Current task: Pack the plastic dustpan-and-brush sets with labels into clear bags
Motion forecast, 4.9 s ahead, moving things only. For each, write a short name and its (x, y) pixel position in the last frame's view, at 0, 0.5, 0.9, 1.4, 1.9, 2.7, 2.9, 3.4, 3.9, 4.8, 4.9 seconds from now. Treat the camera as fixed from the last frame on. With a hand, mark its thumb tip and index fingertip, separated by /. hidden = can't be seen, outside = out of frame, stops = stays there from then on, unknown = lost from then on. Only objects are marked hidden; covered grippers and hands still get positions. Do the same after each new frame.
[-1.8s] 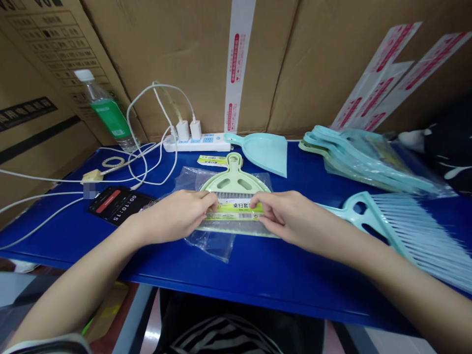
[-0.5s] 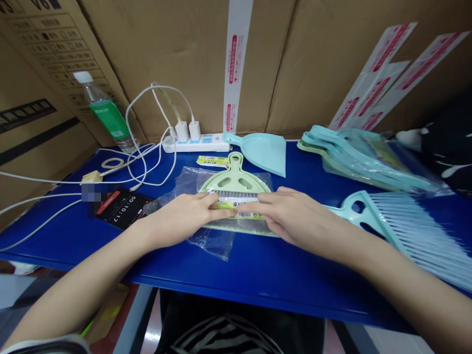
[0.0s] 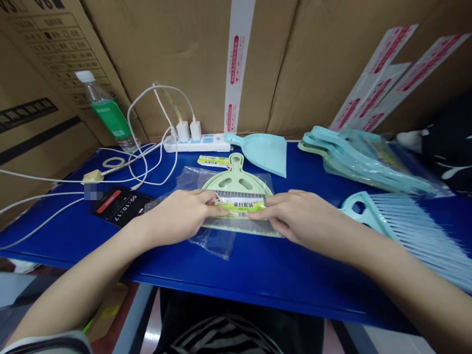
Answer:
left hand: (198, 211)/(225, 214) (180, 203)/(199, 213) (192, 202)/(195, 212) (197, 202)/(197, 205) (195, 203)/(198, 204) (199, 201)/(198, 198) (202, 199)/(198, 196) (218, 206)/(200, 189) (220, 206)/(200, 190) (202, 201)/(198, 196) (204, 198)/(199, 197)
right hand: (271, 215)/(248, 220) (285, 215)/(266, 222) (286, 210)/(275, 222) (273, 211)/(270, 210) (276, 211)/(271, 210) (269, 205)/(275, 212) (263, 203)/(274, 209) (245, 208)/(256, 210) (244, 207)/(255, 209) (252, 209)/(245, 212) (248, 212)/(233, 215)

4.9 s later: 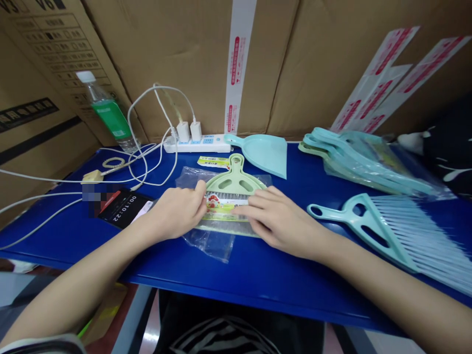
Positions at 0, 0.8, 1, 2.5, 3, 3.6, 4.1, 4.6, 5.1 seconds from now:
green dustpan-and-brush set in labeled clear bag: (236, 198) (235, 197) (235, 197) (236, 199) (236, 198) (236, 191) (238, 186) (251, 202) (239, 191)
left hand: (204, 199)/(199, 198) (201, 207)/(197, 198) (198, 206)/(196, 198) (197, 210)/(199, 203) (201, 207)/(198, 202) (201, 210)/(201, 203) (212, 210)/(205, 209) (193, 193)/(204, 176) (185, 193)/(185, 190)
right hand: (248, 214)/(233, 217) (247, 218)/(228, 219) (247, 218)/(228, 219) (279, 212)/(265, 226) (269, 201)/(275, 211) (266, 185)/(265, 167) (249, 190)/(241, 178) (271, 173)/(254, 168) (260, 198)/(247, 166)

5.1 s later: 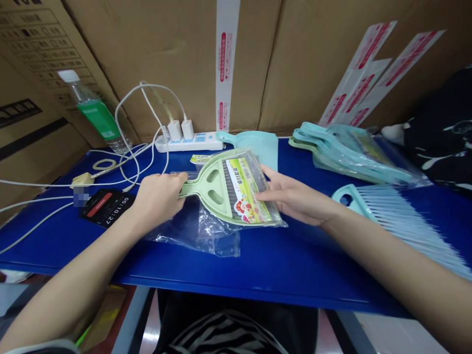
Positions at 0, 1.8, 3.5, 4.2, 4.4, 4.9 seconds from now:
green dustpan-and-brush set in labeled clear bag: (231, 188) (352, 126) (351, 129) (351, 126) stops
right hand: (251, 194)/(238, 163) (336, 131)/(323, 123) (334, 139)/(336, 128) (319, 149)/(323, 128) (320, 149)/(321, 129) (320, 148)/(320, 125)

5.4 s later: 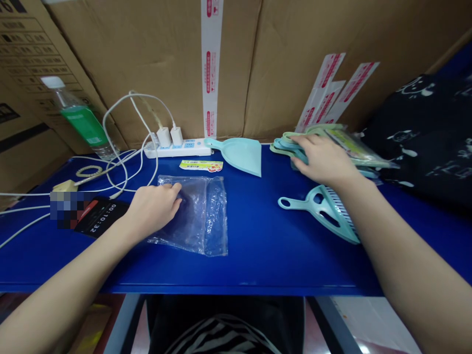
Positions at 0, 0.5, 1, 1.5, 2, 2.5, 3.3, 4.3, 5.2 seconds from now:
light blue hand brush: (334, 211) (334, 211) (334, 211) (334, 211) (334, 211) (334, 211) (334, 211) (334, 211) (321, 213)
right hand: (290, 157)/(283, 140) (292, 153)/(286, 141) (288, 154)/(278, 140) (287, 152)/(281, 132) (286, 155)/(276, 141) (282, 158)/(273, 150) (277, 168)/(263, 159) (274, 179)/(281, 183) (271, 207)/(280, 203)

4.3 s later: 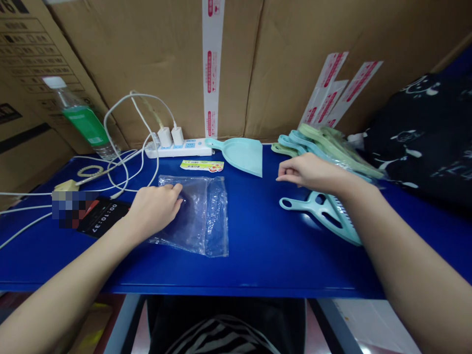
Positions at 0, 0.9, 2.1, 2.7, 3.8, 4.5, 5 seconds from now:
light blue hand brush: (335, 213) (323, 214) (288, 210) (288, 210) (280, 205) (276, 203) (276, 203)
right hand: (276, 179)/(283, 184) (272, 208)/(281, 204) (269, 218)/(253, 198) (276, 210)/(267, 199) (285, 207)/(274, 195) (289, 198)/(277, 195) (294, 197)/(277, 191)

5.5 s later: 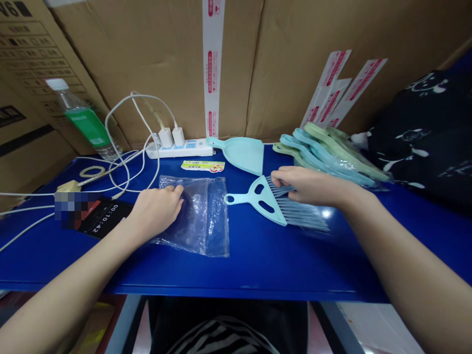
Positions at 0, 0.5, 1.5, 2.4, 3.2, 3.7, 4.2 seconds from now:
empty clear plastic bag: (191, 215) (191, 215) (192, 216) (204, 223) (197, 221) (182, 225) (181, 225)
left hand: (179, 199)/(176, 195) (178, 199)/(176, 195) (184, 200)/(183, 198) (198, 219)/(219, 217) (194, 216)/(206, 215) (197, 213)/(192, 219) (199, 203)/(193, 208)
right hand: (296, 193)/(283, 190) (298, 193)/(279, 189) (294, 192)/(284, 190) (289, 191)/(276, 191) (291, 189)/(275, 188) (265, 188)/(275, 195) (242, 208)/(244, 207)

